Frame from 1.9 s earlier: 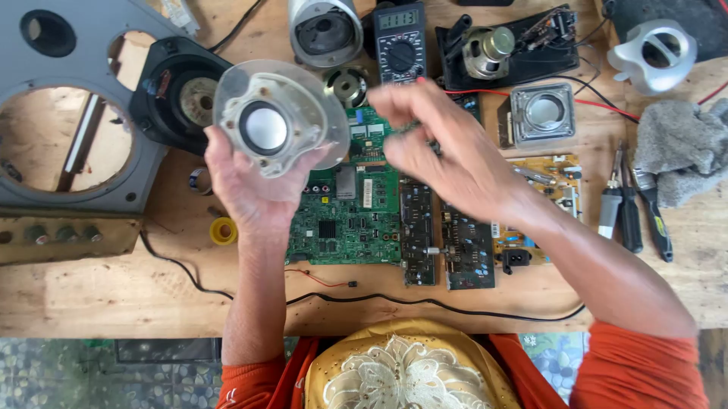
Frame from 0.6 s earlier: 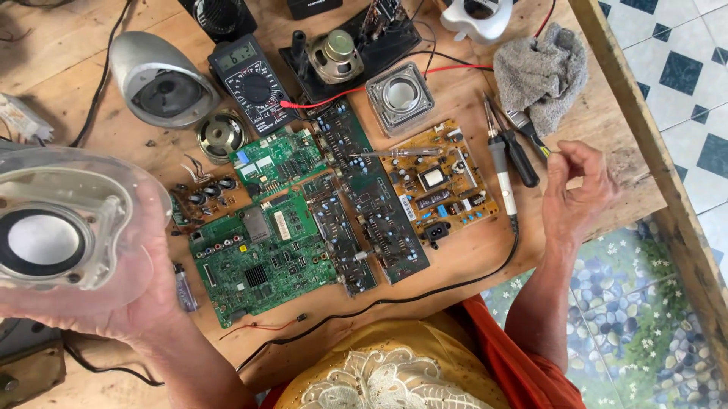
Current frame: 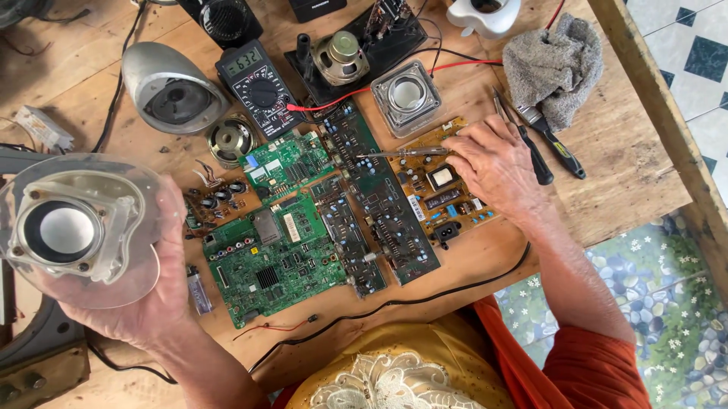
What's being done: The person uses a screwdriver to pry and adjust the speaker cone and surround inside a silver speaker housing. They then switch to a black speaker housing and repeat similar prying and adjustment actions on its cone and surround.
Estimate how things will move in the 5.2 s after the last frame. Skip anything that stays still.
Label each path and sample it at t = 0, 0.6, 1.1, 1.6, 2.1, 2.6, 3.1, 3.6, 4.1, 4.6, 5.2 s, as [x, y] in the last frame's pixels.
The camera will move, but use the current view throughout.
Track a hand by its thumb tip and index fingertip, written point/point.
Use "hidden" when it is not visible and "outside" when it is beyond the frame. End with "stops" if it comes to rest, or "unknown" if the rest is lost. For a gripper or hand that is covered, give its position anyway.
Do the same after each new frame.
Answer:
silver speaker with clear plastic front: [82, 231] [70, 247] [70, 242] [80, 231] [56, 238] [112, 213] [164, 235] [204, 235] [222, 240] [213, 250] [225, 247]
clear-handled tester screwdriver: [409, 152] [406, 154] [415, 153] [430, 146] [468, 149] [365, 159] [171, 262] [161, 276] [150, 264] [150, 257] [175, 261]
left hand: [37, 266]/[72, 190] [12, 285]/[53, 203] outside/[56, 211] outside/[45, 211] outside/[19, 212] [22, 260]/[71, 198] [119, 263]/[131, 227] [165, 256]/[173, 223] [184, 267]/[193, 223] [172, 267]/[195, 225] [187, 267]/[199, 222]
right hand: [450, 153]/[444, 144] [437, 156]/[439, 144] [458, 147]/[454, 142] [474, 134]/[466, 128] [508, 134]/[505, 122] [421, 136]/[422, 127] [240, 246]/[242, 218] [218, 268]/[227, 254] [189, 251]/[198, 226] [138, 269]/[144, 243] [163, 264]/[162, 261]

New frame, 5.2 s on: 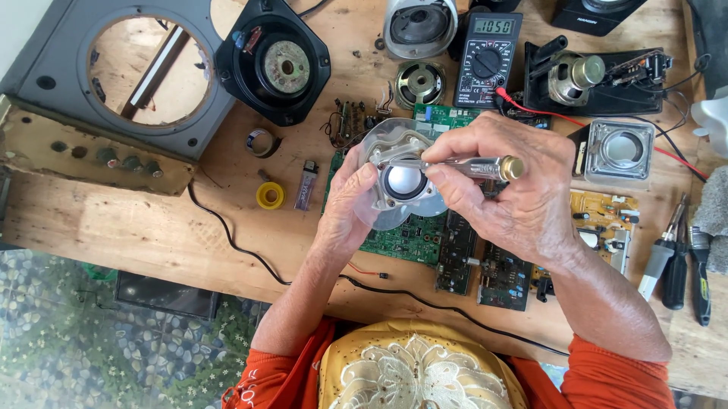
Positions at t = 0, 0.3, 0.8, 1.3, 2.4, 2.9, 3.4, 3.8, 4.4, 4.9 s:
silver speaker with clear plastic front: [400, 173] [399, 173] [395, 169] [391, 160] [386, 147] [393, 152] [386, 152] [399, 143] [386, 148] [386, 149]
clear-handled tester screwdriver: [464, 167] [464, 171] [453, 172] [452, 167] [418, 151] [407, 155] [399, 156] [390, 161] [387, 148] [382, 149]
left hand: [373, 168]/[383, 136] [371, 167]/[382, 136] [369, 163]/[378, 141] [372, 164]/[358, 137] [365, 159]/[348, 126] [368, 159]/[359, 129] [373, 158]/[362, 130] [382, 152]/[365, 129] [371, 153]/[371, 129] [373, 153]/[378, 132]
right hand: [431, 160]/[432, 157] [433, 162]/[432, 159] [423, 163]/[428, 159] [424, 159]/[431, 156] [446, 138]/[455, 161] [461, 149]/[457, 158] [427, 154]/[439, 136] [439, 167]/[436, 172] [426, 140]/[432, 154] [433, 145]/[429, 164]

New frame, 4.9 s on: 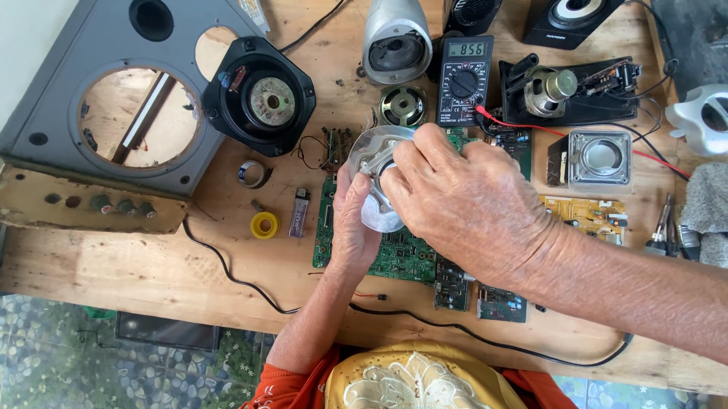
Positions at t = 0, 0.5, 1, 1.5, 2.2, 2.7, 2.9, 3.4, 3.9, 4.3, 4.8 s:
silver speaker with clear plastic front: [377, 173] [383, 179] [387, 191] [400, 148] [395, 146] [403, 146] [401, 147] [377, 170] [387, 171] [386, 179] [398, 180]
clear-handled tester screwdriver: [371, 176] [368, 177] [364, 177] [329, 174] [326, 179] [335, 164] [328, 171] [413, 184] [711, 273] [695, 243] [672, 169]
left hand: [364, 178]/[367, 155] [369, 177]/[373, 157] [371, 176]/[377, 158] [360, 176]/[373, 165] [351, 179]/[361, 170] [369, 178]/[380, 169] [366, 179]/[376, 167] [350, 181]/[356, 159] [355, 177]/[358, 151] [356, 180]/[362, 155] [358, 173]/[374, 166]
right hand: [420, 169]/[418, 188] [438, 145]/[426, 156] [387, 177]/[387, 162] [370, 168]/[379, 170] [353, 165]/[367, 173] [374, 165]/[374, 167] [374, 165]/[372, 168] [446, 178]/[442, 178] [694, 284]/[705, 289] [677, 254]/[683, 258] [658, 183]/[665, 187]

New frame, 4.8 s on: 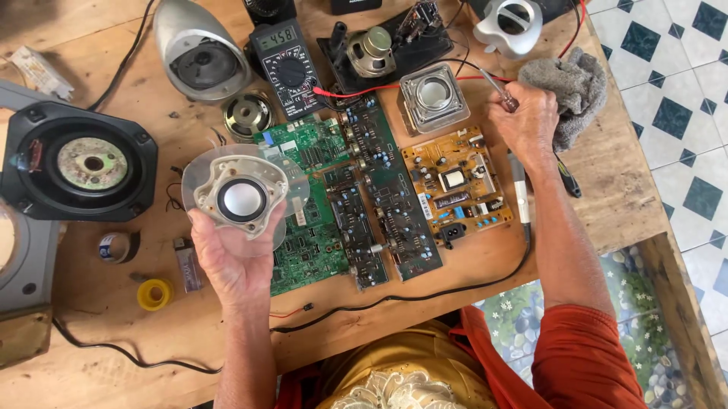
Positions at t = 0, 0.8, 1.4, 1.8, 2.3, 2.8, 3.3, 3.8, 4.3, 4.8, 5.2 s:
silver speaker with clear plastic front: [242, 198] [256, 195] [257, 198] [260, 198] [261, 196] [243, 196] [253, 198] [251, 200] [243, 202] stops
clear-handled tester screwdriver: [496, 87] [500, 86] [298, 182] [296, 181] [295, 178] [290, 172] hidden hidden hidden hidden hidden
left hand: [191, 209]/[209, 195] [221, 201]/[227, 177] [222, 216]/[224, 176] [227, 216]/[226, 175] [231, 218]/[221, 179] [230, 219]/[201, 185] [224, 217]/[216, 189] [222, 217]/[219, 186] [218, 215]/[220, 184] stops
right hand: [492, 103]/[498, 104] [518, 112]/[500, 108] [318, 190]/[303, 175] [315, 188]/[301, 172] [317, 181]/[312, 174] [314, 170]/[335, 172] [265, 160]/[299, 180] [272, 139]/[290, 179] [226, 150]/[246, 170] [287, 142]/[290, 168] [241, 137]/[252, 158]

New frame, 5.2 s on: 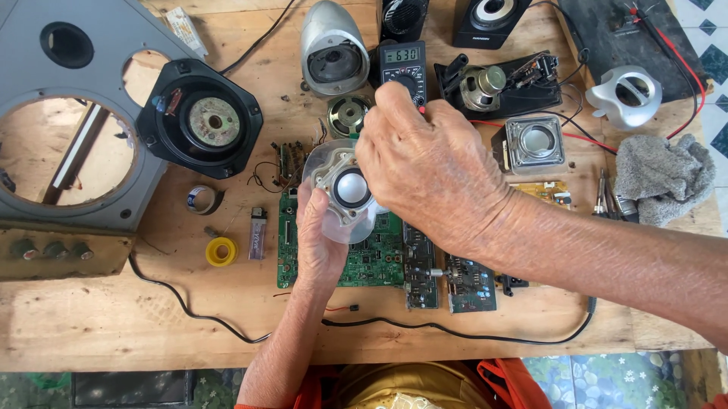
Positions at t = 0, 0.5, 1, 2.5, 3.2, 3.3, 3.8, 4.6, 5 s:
silver speaker with clear plastic front: [344, 189] [351, 189] [351, 189] [352, 192] [352, 191] [353, 190] [356, 190] [362, 194] [363, 196]
clear-handled tester screwdriver: hidden hidden hidden [331, 164] [331, 155] [334, 149] [342, 143] [344, 171] [357, 172]
left hand: [321, 192]/[325, 171] [325, 193]/[329, 170] [324, 194]/[328, 169] [331, 188]/[327, 172] [339, 187]/[328, 174] [339, 187]/[325, 175] [342, 189]/[327, 177] [336, 187]/[333, 169] [334, 190]/[335, 172]
right hand: [394, 133]/[395, 154] [408, 136]/[406, 144] [413, 140]/[412, 153] [373, 164]/[380, 150] [368, 157]/[374, 153] [367, 153]/[375, 152] [370, 151]/[381, 159] [378, 170]/[385, 161] [388, 170]/[386, 163]

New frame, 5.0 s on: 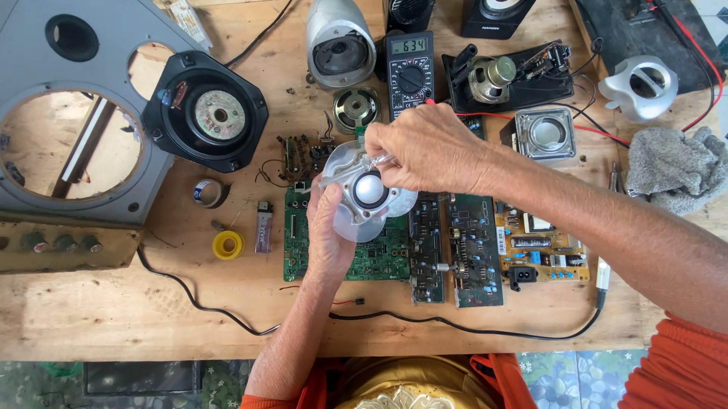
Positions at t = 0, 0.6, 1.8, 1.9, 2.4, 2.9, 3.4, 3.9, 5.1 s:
silver speaker with clear plastic front: [365, 191] [365, 191] [364, 193] [363, 193] [359, 186] [353, 187] [349, 180] [359, 186] [359, 192]
clear-handled tester screwdriver: [358, 167] [354, 180] [359, 207] [362, 192] [354, 145] [349, 141] [371, 114] [363, 156] [359, 193]
left hand: [336, 185]/[337, 167] [331, 180]/[332, 166] [332, 184]/[346, 166] [331, 184]/[346, 167] [332, 186]/[327, 169] [337, 189]/[323, 171] [343, 192]/[315, 168] [340, 188]/[326, 168] [328, 184]/[333, 169]
right hand: [390, 165]/[388, 158] [387, 161]/[385, 163] [386, 156]/[387, 167] [389, 165]/[384, 160] [364, 156]/[397, 151] [377, 153]/[393, 156] [374, 161]/[383, 162] [386, 162]/[391, 160] [395, 177]/[378, 164]

